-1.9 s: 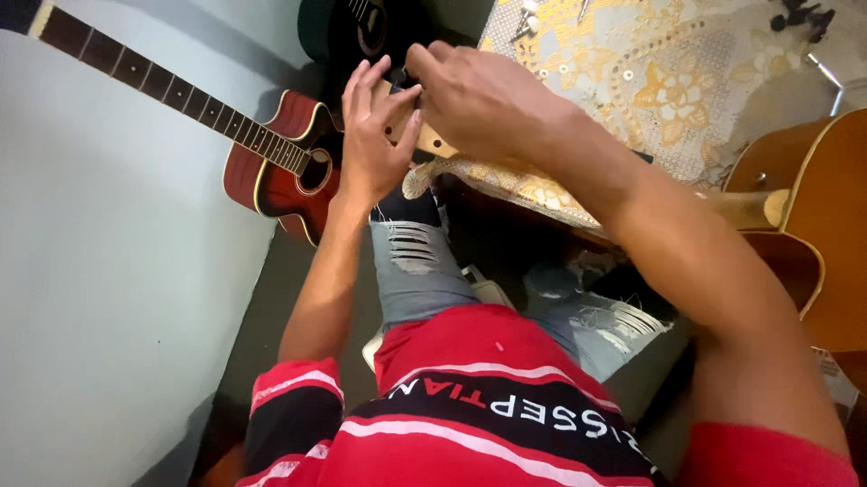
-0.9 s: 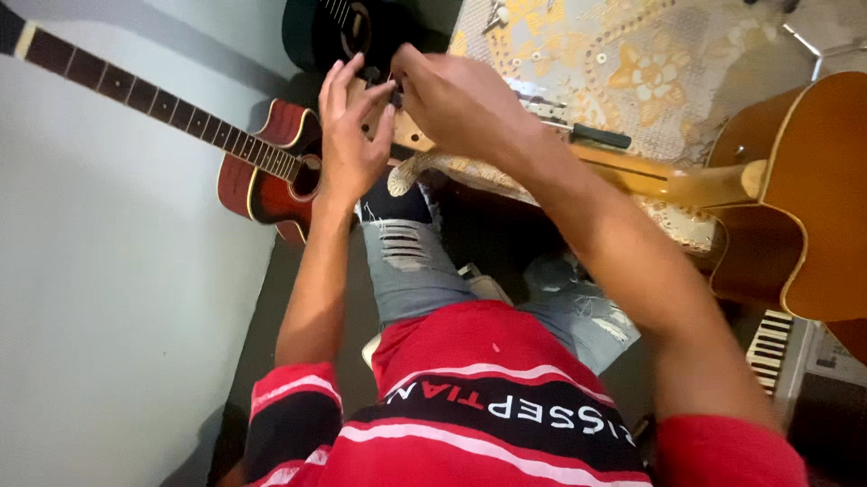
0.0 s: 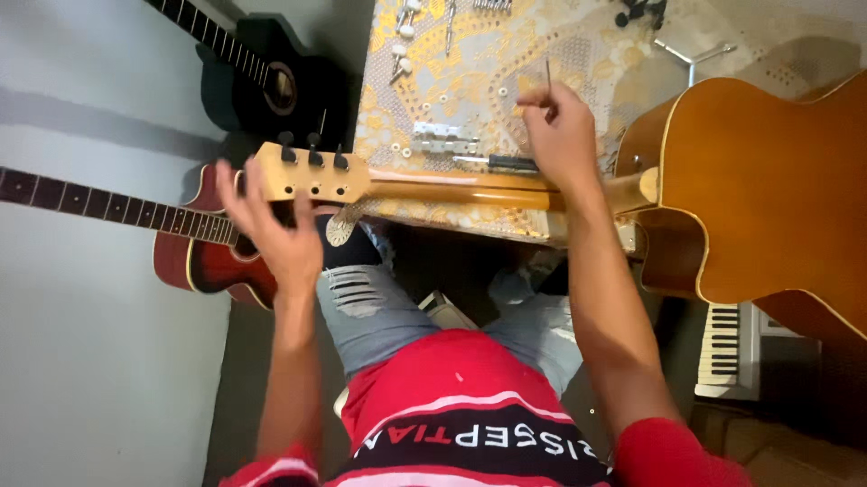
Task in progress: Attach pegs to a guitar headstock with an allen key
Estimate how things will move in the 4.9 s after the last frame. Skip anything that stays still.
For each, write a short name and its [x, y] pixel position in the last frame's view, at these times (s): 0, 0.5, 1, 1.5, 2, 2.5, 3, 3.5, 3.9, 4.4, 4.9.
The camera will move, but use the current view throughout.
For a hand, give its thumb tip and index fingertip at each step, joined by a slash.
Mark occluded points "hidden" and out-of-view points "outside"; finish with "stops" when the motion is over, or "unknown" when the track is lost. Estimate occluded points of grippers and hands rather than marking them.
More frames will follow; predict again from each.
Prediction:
small red-handled screwdriver: [550, 92] [522, 70] [546, 71] [575, 71] [609, 72] [517, 149] [440, 172] [422, 189] [424, 188] [450, 179] [572, 62]
black tuning peg: [629, 15] [629, 15] [629, 15] [628, 16] [550, 54] [459, 160] [397, 204] [289, 204] [290, 194] stops
left hand: [305, 191]/[268, 164] [351, 251]/[324, 230] [349, 247]/[324, 226] [341, 247]/[319, 227] [305, 255]/[278, 241] [413, 214]/[400, 179] [396, 229]/[374, 202] [287, 221]/[280, 211] [287, 206]/[280, 201] [286, 202]/[269, 196] [285, 198]/[278, 189]
right hand: [528, 107]/[518, 102] [507, 68]/[504, 63] [607, 6]/outside [645, 4]/[644, 2] [567, 53]/[568, 38] [485, 160]/[472, 144] [414, 194]/[402, 181] [392, 208]/[376, 194] [393, 209]/[379, 195] [421, 194]/[415, 180] [566, 64]/[566, 62]

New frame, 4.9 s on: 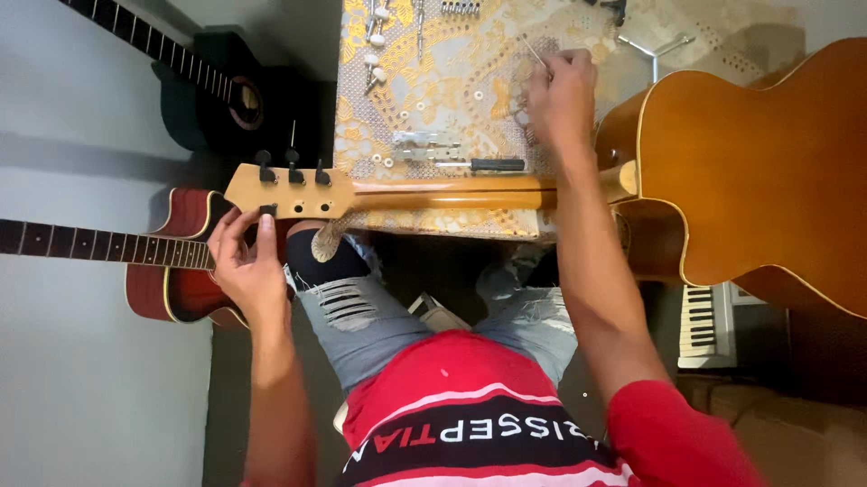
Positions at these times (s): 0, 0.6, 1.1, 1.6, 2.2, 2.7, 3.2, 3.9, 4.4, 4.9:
small red-handled screwdriver: [542, 62] [511, 101] [509, 113] [471, 112] [486, 115] [474, 117] [468, 114] [460, 122] [460, 116] [487, 103]
left hand: [265, 219]/[257, 210] [266, 221]/[258, 211] [265, 220]/[256, 211] [264, 221]/[256, 212] [264, 221]/[257, 212] [275, 221]/[254, 206] [274, 221]/[257, 206] [273, 230]/[262, 216] [343, 240]/[339, 226] [404, 207]/[402, 192]
right hand: [537, 65]/[536, 62] [511, 106]/[510, 94] [510, 115]/[508, 97] [455, 121]/[459, 119] [473, 122]/[472, 119] [473, 129]/[474, 130] [479, 130]/[474, 125] [472, 133]/[474, 134] [470, 124]/[470, 130] [490, 120]/[487, 112]

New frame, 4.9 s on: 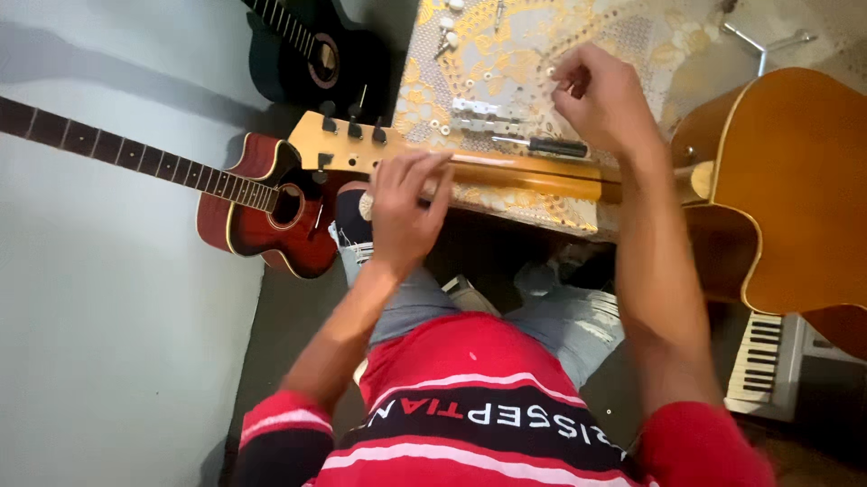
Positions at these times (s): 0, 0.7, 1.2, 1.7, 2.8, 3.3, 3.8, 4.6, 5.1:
small red-handled screwdriver: [558, 78] [597, 183] [597, 192] [589, 196] [488, 194] [485, 189] [469, 168] [428, 134] [379, 130]
tiny screw: hidden hidden hidden hidden [435, 155] [422, 165] [405, 165] [368, 140] [326, 145]
left hand: [450, 171]/[451, 155] [523, 90]/[520, 90] [517, 87]/[518, 89] [534, 77]/[521, 85] [432, 162]/[441, 146] [415, 165]/[428, 157] [405, 170]/[410, 156] [325, 178]/[308, 170] [330, 163]/[312, 148]
right hand: [558, 97]/[555, 88] [595, 198]/[589, 179] [597, 209]/[590, 190] [589, 222]/[587, 197] [491, 203]/[489, 189] [499, 195]/[494, 180] [492, 166]/[484, 162] [449, 124]/[445, 123] [389, 119]/[389, 118]

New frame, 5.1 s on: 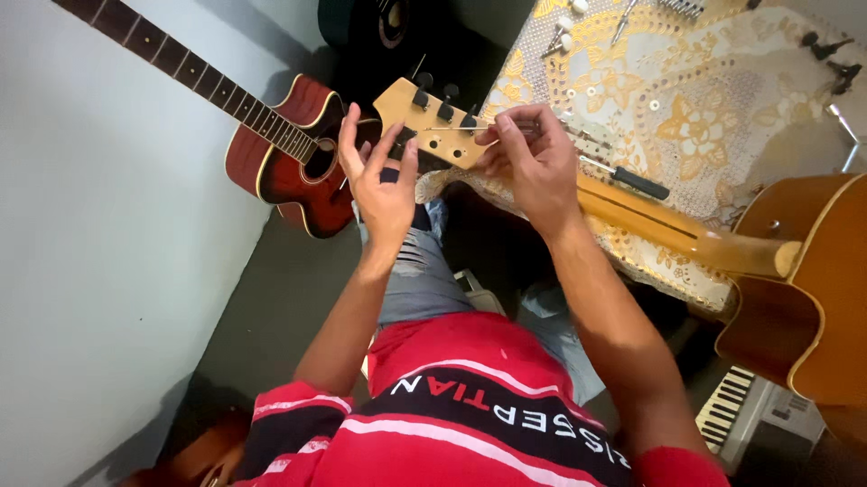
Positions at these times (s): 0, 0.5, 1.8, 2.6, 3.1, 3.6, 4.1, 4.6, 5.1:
small red-handled screwdriver: [488, 129] [487, 130] [467, 131] [451, 135] [436, 129] [409, 130] stops
right hand: [504, 121]/[500, 118] [498, 122]/[497, 122] [472, 133]/[475, 126] [458, 143]/[460, 133] [441, 130]/[451, 125] [403, 113]/[430, 116] [403, 114]/[394, 107] [417, 117]/[405, 78] [428, 121]/[402, 76]

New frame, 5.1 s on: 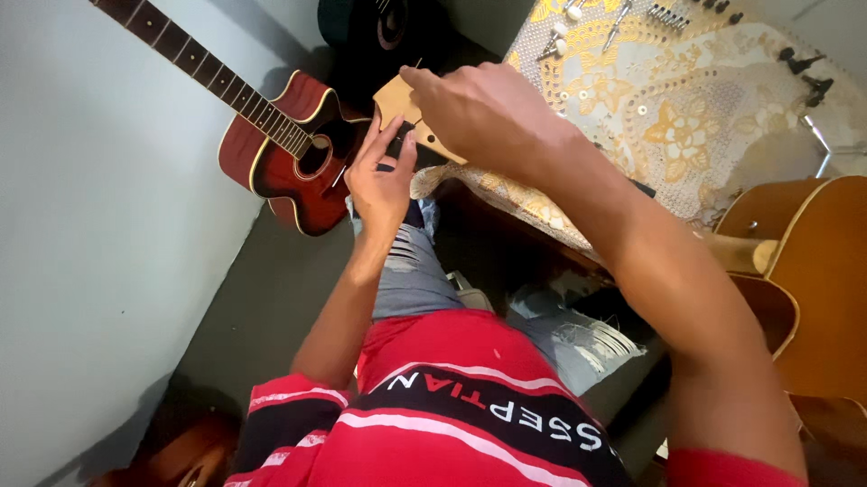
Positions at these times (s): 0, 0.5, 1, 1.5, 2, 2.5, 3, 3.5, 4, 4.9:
right hand: [430, 113]/[406, 67] [431, 113]/[398, 66] [426, 115]/[393, 72] [425, 112]/[404, 78] [430, 110]/[420, 97] [435, 115]/[428, 112] [428, 118]/[420, 103] [424, 114]/[441, 114] [430, 124]/[421, 114] [426, 117]/[420, 119]

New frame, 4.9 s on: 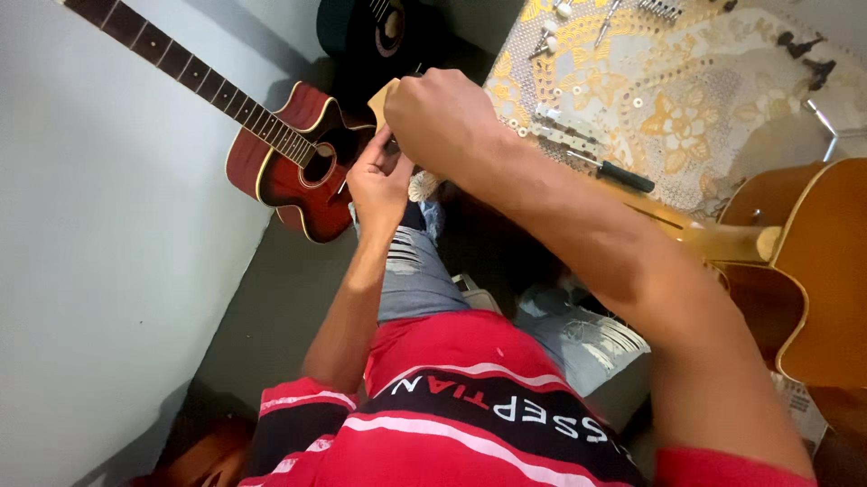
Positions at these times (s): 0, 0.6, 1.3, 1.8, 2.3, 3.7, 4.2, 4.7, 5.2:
small red-handled screwdriver: hidden [530, 215] [675, 267] [674, 266] [685, 260] [572, 180] [486, 146] [479, 152] [528, 167]
black tuning peg: [794, 45] hidden hidden hidden [849, 45] [538, 191] [444, 158] [429, 145] [432, 143]
left hand: [413, 150]/[398, 123] [413, 141]/[402, 114] [592, 120]/[603, 97] [705, 84]/[715, 72] [825, 48]/[835, 39] [507, 192]/[506, 168] [446, 184]/[434, 160] [432, 166]/[423, 154] [414, 158]/[410, 154]
right hand: [417, 120]/[412, 123] [544, 219]/[540, 214] [669, 283]/[674, 281] [670, 278]/[677, 275] [682, 280]/[682, 276] [522, 200]/[534, 177] [450, 166]/[453, 150] [451, 176]/[451, 152] [516, 185]/[520, 175]

